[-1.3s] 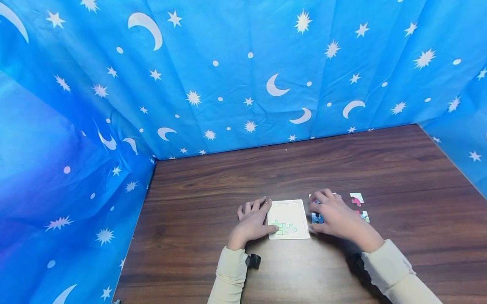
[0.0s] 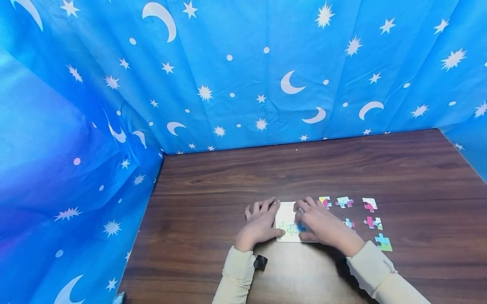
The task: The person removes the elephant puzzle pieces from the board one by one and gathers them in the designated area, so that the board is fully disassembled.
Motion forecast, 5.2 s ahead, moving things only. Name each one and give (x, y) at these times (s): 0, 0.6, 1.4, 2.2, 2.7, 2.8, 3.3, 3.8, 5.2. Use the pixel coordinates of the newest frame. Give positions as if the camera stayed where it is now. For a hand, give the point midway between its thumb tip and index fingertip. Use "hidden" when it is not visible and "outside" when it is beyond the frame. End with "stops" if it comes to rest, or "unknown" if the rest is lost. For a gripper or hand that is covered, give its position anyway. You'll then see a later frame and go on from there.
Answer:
blue and green edge puzzle piece: (298, 229) (300, 219) (309, 226) (354, 243) (353, 246) (353, 247) (352, 251) hidden (360, 252)
right hand: (302, 231) (305, 222) (317, 228) (362, 247) (361, 250) (362, 250) (354, 242) (307, 228) (293, 229)

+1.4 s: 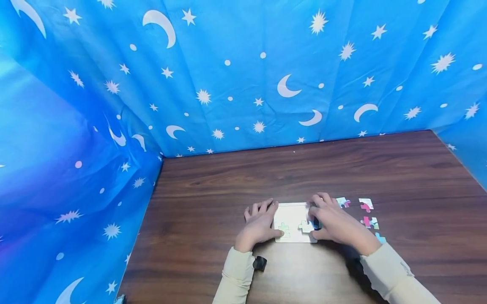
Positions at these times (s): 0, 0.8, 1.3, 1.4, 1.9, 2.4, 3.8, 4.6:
blue and green edge puzzle piece: (307, 226) (350, 243) (350, 245) (350, 246) (349, 250) hidden (356, 250) hidden
green corner puzzle piece: (284, 229) (284, 229) (284, 229) (284, 229) (284, 229) (284, 229) (286, 229) (319, 234)
right hand: (315, 228) (359, 246) (358, 249) (358, 249) (351, 241) (304, 228) (291, 229) (323, 235)

